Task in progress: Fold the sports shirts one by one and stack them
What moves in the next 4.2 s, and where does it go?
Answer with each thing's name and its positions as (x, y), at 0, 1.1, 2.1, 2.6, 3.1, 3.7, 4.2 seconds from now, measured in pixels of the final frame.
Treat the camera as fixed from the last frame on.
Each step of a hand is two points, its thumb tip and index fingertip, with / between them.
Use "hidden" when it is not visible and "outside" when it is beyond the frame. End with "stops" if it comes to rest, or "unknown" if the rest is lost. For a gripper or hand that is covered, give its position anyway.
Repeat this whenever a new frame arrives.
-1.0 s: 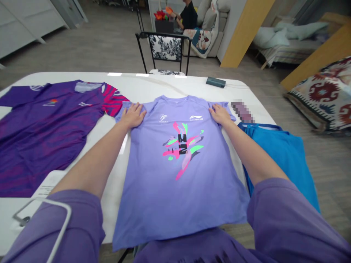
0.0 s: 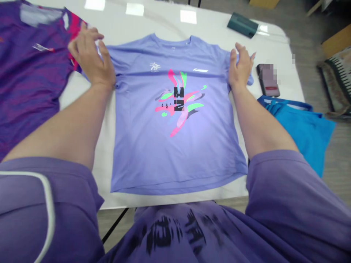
lavender sports shirt: (177, 113) (178, 146) (161, 144) (152, 140) (187, 132) (193, 136) (177, 130)
left hand: (103, 50)/(99, 43) (109, 198)/(112, 187) (107, 196)/(105, 198) (106, 197)/(105, 201) (174, 223)/(173, 220) (174, 191)/(175, 170) (161, 191)/(160, 166)
right hand: (233, 54)/(236, 48) (253, 176)/(248, 170) (86, 82)/(97, 81) (93, 80)/(94, 73) (190, 38)/(193, 38) (173, 52)/(173, 51) (153, 36)/(156, 38)

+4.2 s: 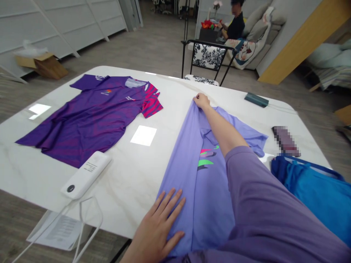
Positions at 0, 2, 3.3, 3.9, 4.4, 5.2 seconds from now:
lavender sports shirt: (203, 168) (187, 160) (186, 165) (186, 159) (191, 171) (194, 164)
left hand: (182, 232)/(188, 200) (167, 262)/(172, 251) (166, 222)/(161, 209) (140, 240)/(155, 224) outside (180, 132)/(177, 136)
right hand: (194, 99)/(195, 100) (229, 92)/(231, 88) (199, 124)/(205, 127) outside/(180, 235) outside (222, 142)/(220, 135)

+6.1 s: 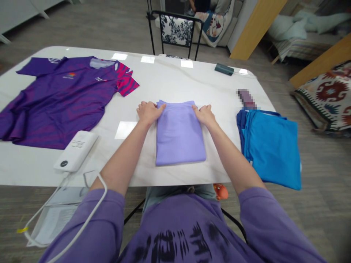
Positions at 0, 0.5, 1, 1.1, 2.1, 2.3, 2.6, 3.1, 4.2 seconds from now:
lavender sports shirt: (179, 134) (187, 107) (294, 100) (284, 138) (262, 132) (258, 131) stops
dark purple jersey with pink sleeve: (60, 101) (60, 101) (60, 101) (60, 101) (60, 101) (60, 101) (60, 101) (73, 97) (168, 118)
left hand: (166, 106)/(156, 108) (190, 86)/(168, 79) unknown
right hand: (192, 107)/(199, 110) (222, 90)/(224, 85) outside outside unknown

